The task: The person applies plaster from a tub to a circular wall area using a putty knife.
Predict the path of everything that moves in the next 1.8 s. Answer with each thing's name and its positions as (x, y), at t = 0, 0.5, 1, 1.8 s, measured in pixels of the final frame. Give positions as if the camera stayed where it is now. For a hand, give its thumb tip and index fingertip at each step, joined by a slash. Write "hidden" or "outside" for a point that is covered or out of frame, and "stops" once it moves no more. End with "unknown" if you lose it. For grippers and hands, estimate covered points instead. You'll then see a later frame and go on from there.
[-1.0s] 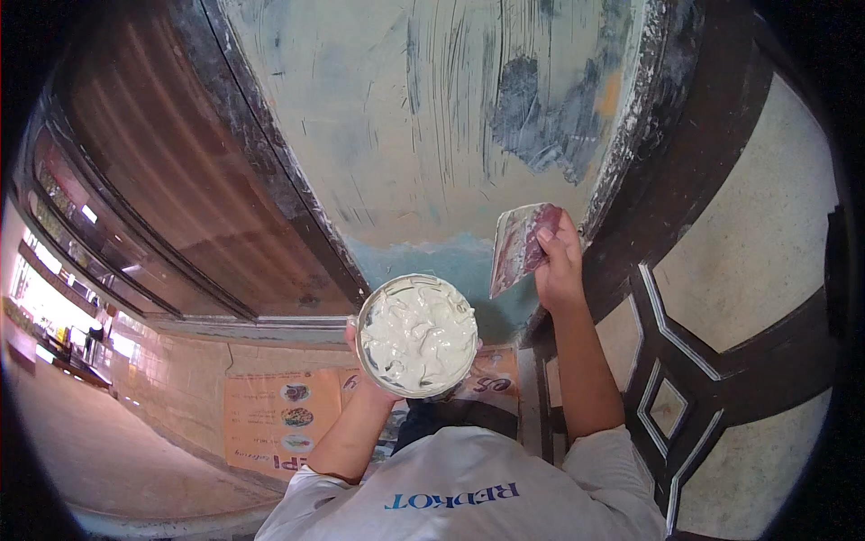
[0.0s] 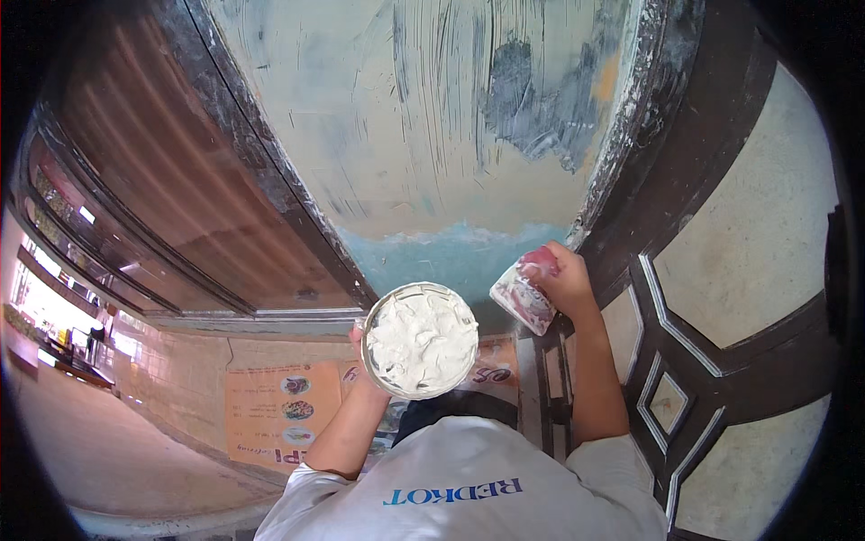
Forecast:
round tub of white plaster: (419, 339) (416, 313) (400, 314) (411, 326)
red putty knife: (528, 288) (524, 273) (508, 272) (498, 323)
left hand: (351, 324)/(413, 296) (350, 329)/(412, 270) (346, 345)/(392, 271) (370, 365)/(408, 283)
right hand: (523, 268)/(536, 264) (549, 269)/(551, 248) (520, 309)/(527, 253) (516, 319)/(525, 334)

